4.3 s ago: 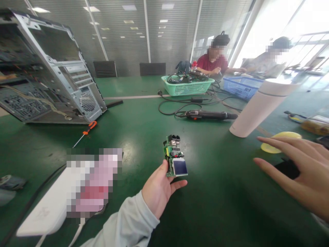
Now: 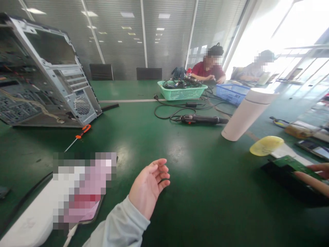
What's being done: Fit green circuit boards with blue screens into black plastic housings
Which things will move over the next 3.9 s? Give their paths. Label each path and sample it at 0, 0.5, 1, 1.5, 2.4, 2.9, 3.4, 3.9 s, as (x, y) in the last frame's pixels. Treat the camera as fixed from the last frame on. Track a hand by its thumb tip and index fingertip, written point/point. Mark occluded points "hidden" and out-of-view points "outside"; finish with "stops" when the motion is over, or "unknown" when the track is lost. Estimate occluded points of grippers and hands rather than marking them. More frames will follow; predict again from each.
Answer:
green circuit board with blue screen: hidden hidden hidden (174, 165) (189, 156) (181, 165) (183, 167) (184, 169)
black plastic housing: (294, 181) (244, 176) (206, 172) (176, 169) (190, 160) (184, 167) (187, 168) (190, 169)
left hand: (158, 166)/(164, 161) (157, 166)/(164, 161) (164, 169)/(168, 164) (164, 174)/(160, 153) (151, 160)/(161, 155) (162, 166)/(162, 153) (166, 170)/(169, 161) (170, 176)/(172, 158)

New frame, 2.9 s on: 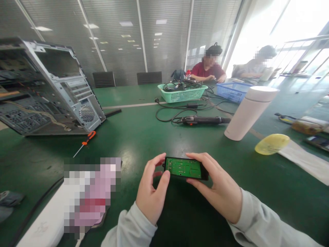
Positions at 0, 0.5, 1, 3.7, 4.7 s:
green circuit board with blue screen: (184, 167) (185, 169) (186, 171) (171, 165) (197, 173)
black plastic housing: (186, 169) (188, 170) (191, 171) (307, 178) (307, 178)
left hand: (165, 170)/(164, 156) (169, 173)/(171, 164) (172, 179)/(174, 161) (173, 162)/(173, 166) (189, 190)/(175, 165)
right hand: (190, 175)/(186, 156) (188, 177)/(187, 161) (190, 174)/(188, 163) (272, 172)/(271, 148) (195, 160)/(182, 178)

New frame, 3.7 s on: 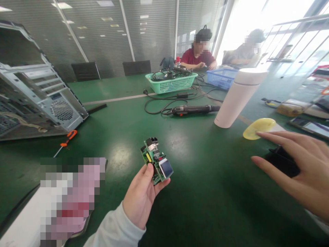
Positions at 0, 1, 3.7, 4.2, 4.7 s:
green circuit board with blue screen: (157, 161) (185, 166) hidden hidden (238, 155)
black plastic housing: (282, 161) (282, 161) (282, 161) (258, 160) (238, 158)
left hand: (158, 159)/(161, 161) (177, 185)/(163, 160) (125, 180)/(122, 167) unknown
right hand: (258, 158)/(258, 133) (182, 153)/(171, 173) unknown

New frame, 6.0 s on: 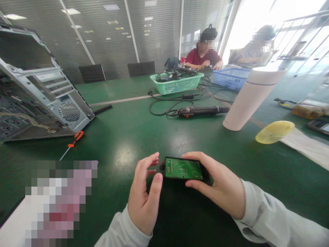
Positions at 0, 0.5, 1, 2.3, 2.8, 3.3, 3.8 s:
green circuit board with blue screen: (184, 169) (185, 173) (187, 177) (156, 166) (158, 163) (158, 162) (158, 168)
black plastic housing: (186, 171) (187, 173) (189, 170) (201, 163) (198, 155) hidden hidden
left hand: (157, 171)/(160, 157) (169, 176)/(168, 170) (173, 185)/(172, 172) (157, 169)/(168, 163) (152, 166)/(165, 161) (152, 165)/(165, 166) (164, 172)/(157, 164)
right hand: (185, 179)/(181, 159) (188, 185)/(183, 161) (189, 179)/(184, 164) (196, 153)/(185, 169) (202, 158)/(200, 152) unknown

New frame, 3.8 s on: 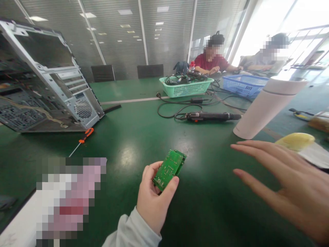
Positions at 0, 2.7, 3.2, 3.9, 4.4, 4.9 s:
green circuit board with blue screen: (169, 170) hidden hidden (187, 174) (183, 172) (190, 179)
black plastic housing: hidden hidden hidden (189, 177) (186, 183) (191, 178)
left hand: (176, 175)/(168, 167) (177, 175)/(180, 177) (177, 174)/(180, 176) (171, 177)/(164, 156) (161, 164)/(167, 162) (157, 164)/(168, 161)

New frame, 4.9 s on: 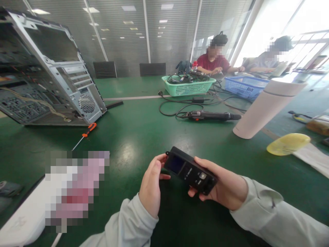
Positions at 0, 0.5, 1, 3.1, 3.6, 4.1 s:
green circuit board with blue screen: (190, 172) (193, 166) (194, 169) (165, 158) (161, 152) (184, 172)
black plastic housing: (191, 172) (196, 166) (204, 170) hidden (300, 183) hidden
left hand: (158, 158)/(169, 156) (180, 173)/(177, 165) (180, 177)/(179, 162) (157, 155)/(174, 161) (156, 155)/(166, 158) (186, 184)/(179, 168)
right hand: (190, 158)/(188, 173) (197, 174)/(195, 154) (196, 176)/(196, 159) unknown

